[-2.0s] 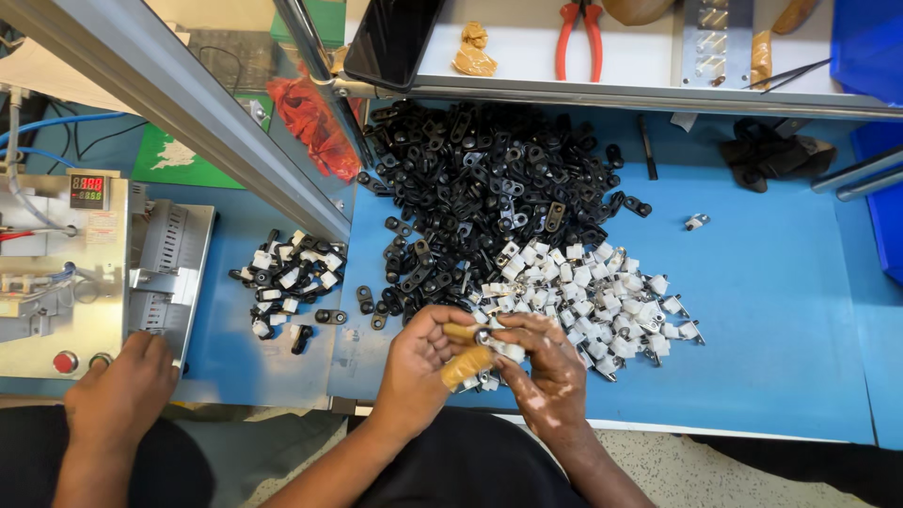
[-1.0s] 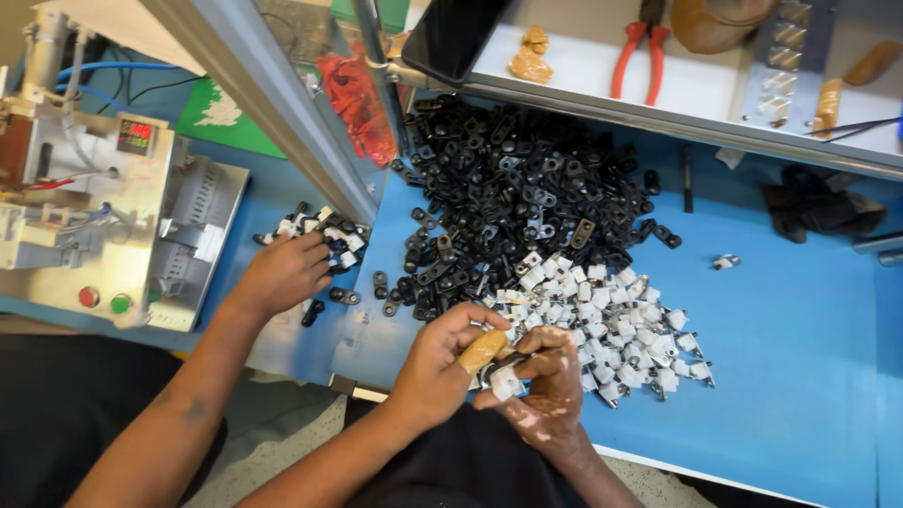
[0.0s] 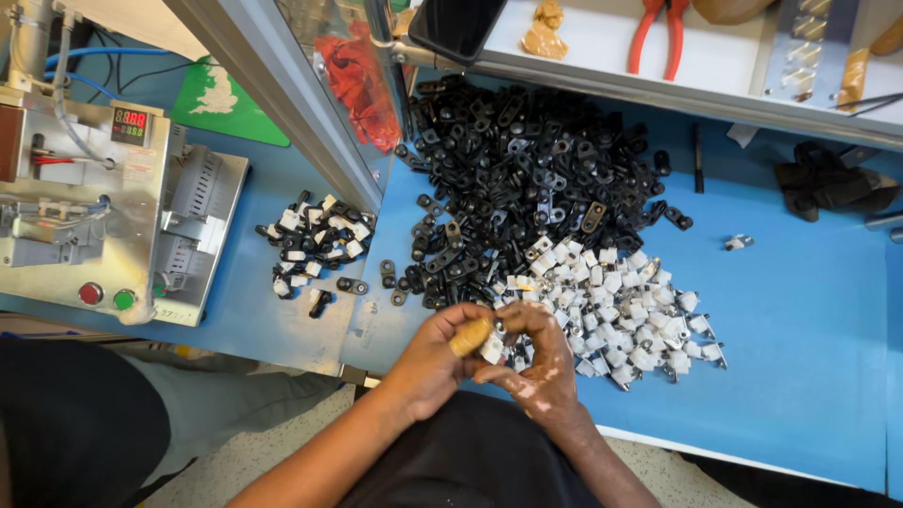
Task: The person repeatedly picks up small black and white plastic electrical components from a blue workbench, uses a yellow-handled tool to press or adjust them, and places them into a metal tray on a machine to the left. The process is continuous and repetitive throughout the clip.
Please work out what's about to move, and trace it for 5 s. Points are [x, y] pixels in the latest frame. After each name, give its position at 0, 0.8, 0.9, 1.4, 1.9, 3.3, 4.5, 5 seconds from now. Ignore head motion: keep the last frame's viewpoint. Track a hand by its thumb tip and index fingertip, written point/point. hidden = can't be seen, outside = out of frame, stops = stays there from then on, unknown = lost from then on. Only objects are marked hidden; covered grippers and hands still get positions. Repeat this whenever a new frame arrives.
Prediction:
white terminal block: hidden hidden hidden [531, 328] [530, 339] [512, 332] [563, 369] [528, 374]
black plastic cover: hidden hidden hidden [346, 289] hidden [507, 319] [548, 357] [517, 365]
left hand: [478, 326]/[487, 324] [376, 298]/[394, 276] [372, 295]/[381, 274] [349, 289]/[343, 270] [332, 289]/[329, 263] [488, 344]/[494, 305] [531, 356]/[525, 323] [506, 346]/[518, 326]
right hand: [480, 378]/[510, 327] [495, 337]/[473, 321] [495, 343]/[473, 319] [524, 345]/[527, 319] [524, 349]/[524, 332] [511, 355]/[520, 326] [535, 362]/[544, 355] [512, 391]/[531, 359]

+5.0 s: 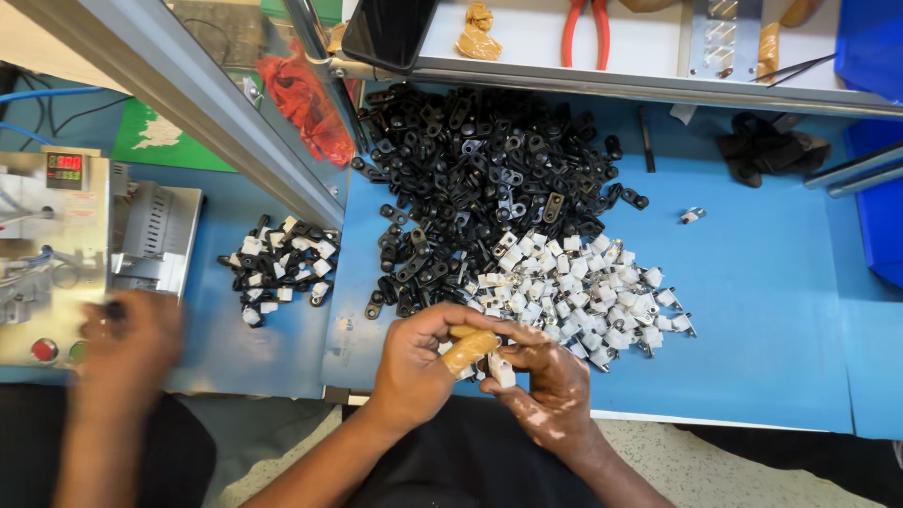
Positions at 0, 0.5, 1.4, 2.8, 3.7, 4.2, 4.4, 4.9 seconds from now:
white terminal block: [501, 370] [499, 391] [391, 306] hidden hidden hidden hidden hidden
black plastic cover: [487, 363] [495, 371] [383, 303] [314, 313] stops
white terminal block: hidden hidden hidden [498, 314] [485, 343] [492, 327] [494, 337] [520, 345]
black plastic cover: hidden hidden hidden [445, 331] [466, 342] [479, 319] [485, 335] [501, 340]
left hand: [476, 346]/[485, 324] [479, 364]/[484, 343] [374, 311]/[377, 288] [436, 323]/[446, 311] [459, 329]/[474, 338] [469, 339]/[471, 303] [473, 337]/[474, 303] [483, 345]/[488, 317]
right hand: [488, 388]/[502, 355] [474, 419]/[515, 384] [463, 361]/[487, 301] [492, 329]/[497, 322] [493, 349]/[486, 330] [491, 346]/[495, 314] [492, 353]/[505, 326] [506, 363]/[519, 329]

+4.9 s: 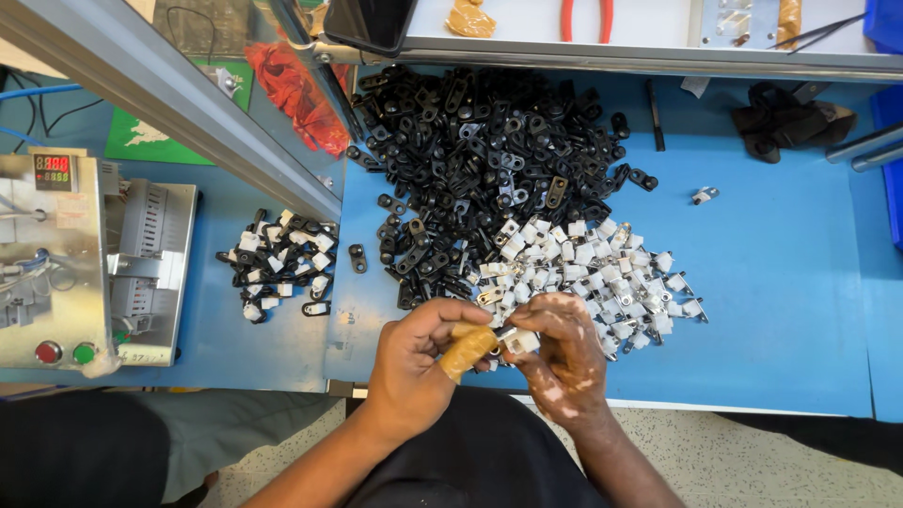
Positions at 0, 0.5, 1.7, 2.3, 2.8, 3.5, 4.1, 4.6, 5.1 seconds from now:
white terminal block: [521, 341] [528, 329] [471, 339] hidden hidden hidden hidden hidden hidden
black plastic cover: [501, 337] [492, 317] [471, 319] hidden hidden hidden hidden hidden hidden
white terminal block: hidden hidden hidden hidden hidden [444, 343] [479, 324] [508, 327] [529, 336]
black plastic cover: [357, 258] [357, 258] [357, 258] [382, 284] [403, 306] [405, 333] [451, 326] [493, 325] [514, 326]
left hand: [481, 342]/[486, 313] [475, 337]/[466, 309] [453, 321]/[460, 302] [357, 256]/[349, 248] [395, 318]/[403, 284] [399, 332]/[405, 308] [449, 326]/[463, 324] [483, 354]/[486, 328] [514, 332]/[518, 305]
right hand: [506, 360]/[519, 325] [503, 335]/[512, 322] [451, 361]/[477, 321] [497, 323]/[487, 301] [505, 299]/[501, 285] [432, 350]/[434, 338] [478, 331]/[481, 311] [505, 341]/[508, 323] [515, 353]/[540, 331]

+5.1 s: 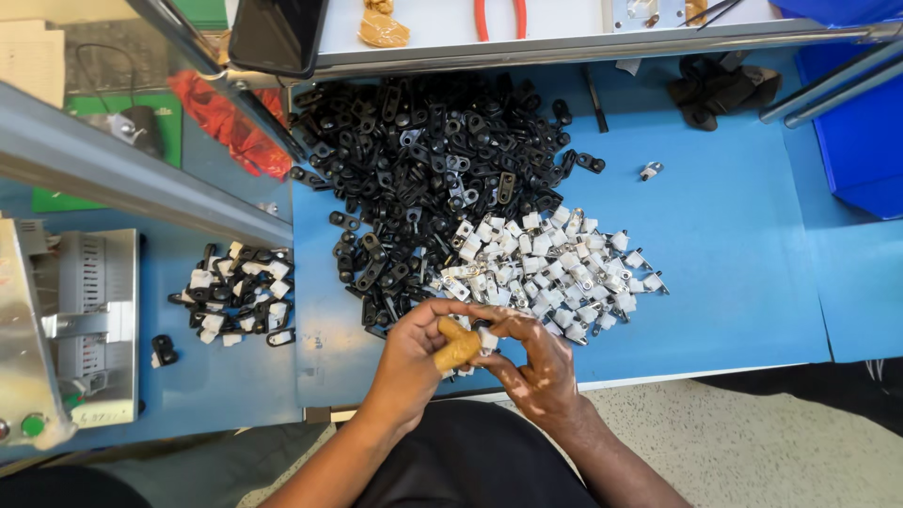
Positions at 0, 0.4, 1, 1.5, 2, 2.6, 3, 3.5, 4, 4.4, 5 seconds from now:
white terminal block: [487, 340] [469, 295] [473, 316] [492, 371] [495, 399] [478, 380] hidden hidden hidden hidden hidden
black plastic cover: [473, 332] [445, 273] [451, 298] [481, 363] [490, 385] [466, 369] hidden hidden hidden hidden hidden
white terminal block: hidden hidden hidden hidden hidden hidden hidden [460, 382] [483, 402] [470, 361] [475, 346]
black plastic cover: hidden hidden hidden hidden hidden hidden hidden hidden [429, 392] [442, 354] [460, 348]
left hand: [473, 337]/[474, 309] [448, 298]/[453, 276] [444, 306]/[439, 285] [466, 350]/[455, 336] [478, 366]/[470, 348] [450, 362]/[462, 342] [258, 310]/[243, 301] [378, 345]/[373, 335] [420, 398]/[430, 384] [430, 352]/[449, 361] [454, 368]/[451, 334]
right hand: [475, 359]/[495, 334] [456, 312]/[470, 286] [459, 329]/[459, 307] [480, 389]/[483, 356] [473, 435]/[508, 382] [449, 414]/[480, 354] [448, 397]/[436, 377] [475, 388]/[485, 384] [484, 413]/[479, 398] [473, 365]/[468, 350] [477, 370]/[474, 336]

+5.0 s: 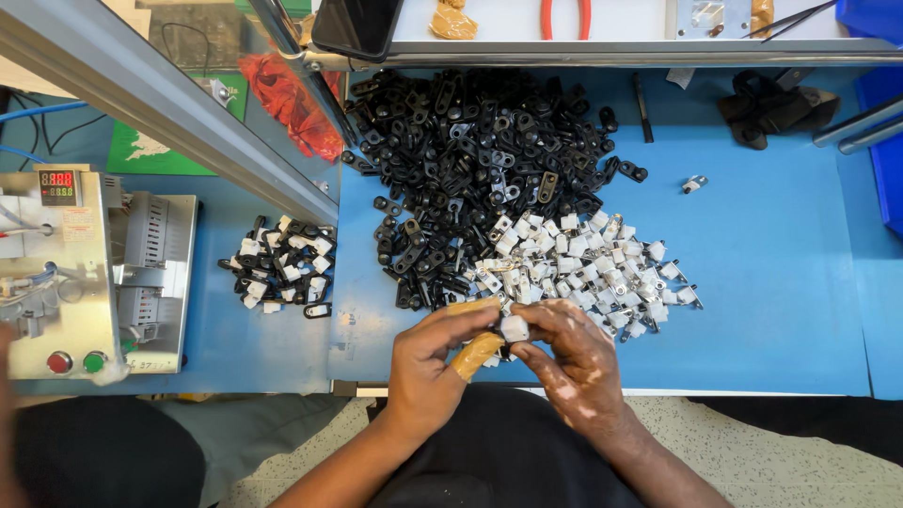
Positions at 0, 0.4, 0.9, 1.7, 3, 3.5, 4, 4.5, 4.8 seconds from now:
white terminal block: [514, 327] [517, 342] [551, 362] [511, 356] hidden hidden hidden hidden hidden
black plastic cover: [499, 327] [500, 347] [531, 354] [502, 342] hidden hidden hidden hidden hidden
white terminal block: hidden hidden hidden hidden hidden [461, 349] [508, 336] [517, 331] [509, 334]
black plastic cover: hidden hidden hidden hidden hidden hidden [461, 334] [501, 339] [484, 337]
left hand: [492, 346]/[492, 313] [496, 339]/[491, 324] [513, 357]/[513, 323] [500, 329]/[491, 304] [331, 291]/[320, 267] [409, 318]/[414, 295] [459, 320]/[459, 308] [488, 328]/[504, 315] [481, 320]/[495, 327]
right hand: [514, 351]/[514, 318] [510, 359]/[523, 335] [513, 380]/[531, 356] [498, 371]/[517, 342] [458, 364]/[442, 341] [459, 359]/[454, 340] [509, 352]/[506, 332] [518, 346]/[524, 321] [510, 348]/[513, 328]

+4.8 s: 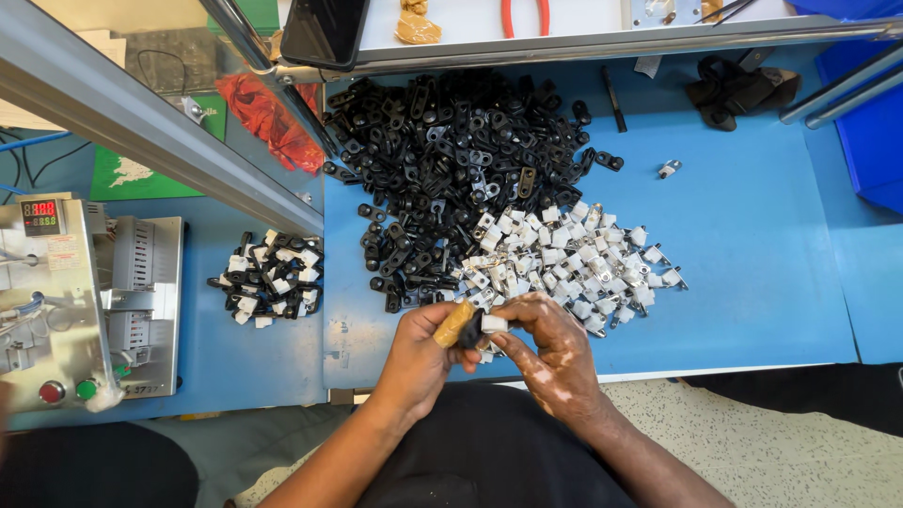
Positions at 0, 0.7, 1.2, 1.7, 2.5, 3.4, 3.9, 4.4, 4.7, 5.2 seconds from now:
white terminal block: [494, 325] [485, 316] [511, 322] [522, 322] [498, 348] [451, 332] hidden hidden hidden hidden
black plastic cover: [471, 330] [472, 305] [491, 328] [497, 325] [482, 337] [444, 316] hidden hidden hidden hidden
white terminal block: hidden hidden hidden hidden hidden hidden hidden [489, 327] [487, 316] [468, 336]
black plastic cover: hidden hidden hidden hidden hidden hidden hidden [434, 320] [460, 330] [452, 344]
left hand: [466, 314]/[481, 320] [467, 337]/[459, 292] [473, 339]/[467, 304] [469, 339]/[462, 322] [469, 333]/[470, 300] [428, 321]/[424, 289] [391, 305]/[392, 284] [424, 343]/[434, 295] [452, 323]/[462, 301] [449, 324]/[463, 329]
right hand: [497, 339]/[497, 318] [488, 336]/[491, 307] [503, 344]/[520, 313] [494, 339]/[502, 315] [478, 373]/[499, 337] [450, 373]/[467, 303] [466, 351]/[451, 335] [486, 342]/[487, 320] [492, 328]/[492, 302] [485, 338]/[465, 325]

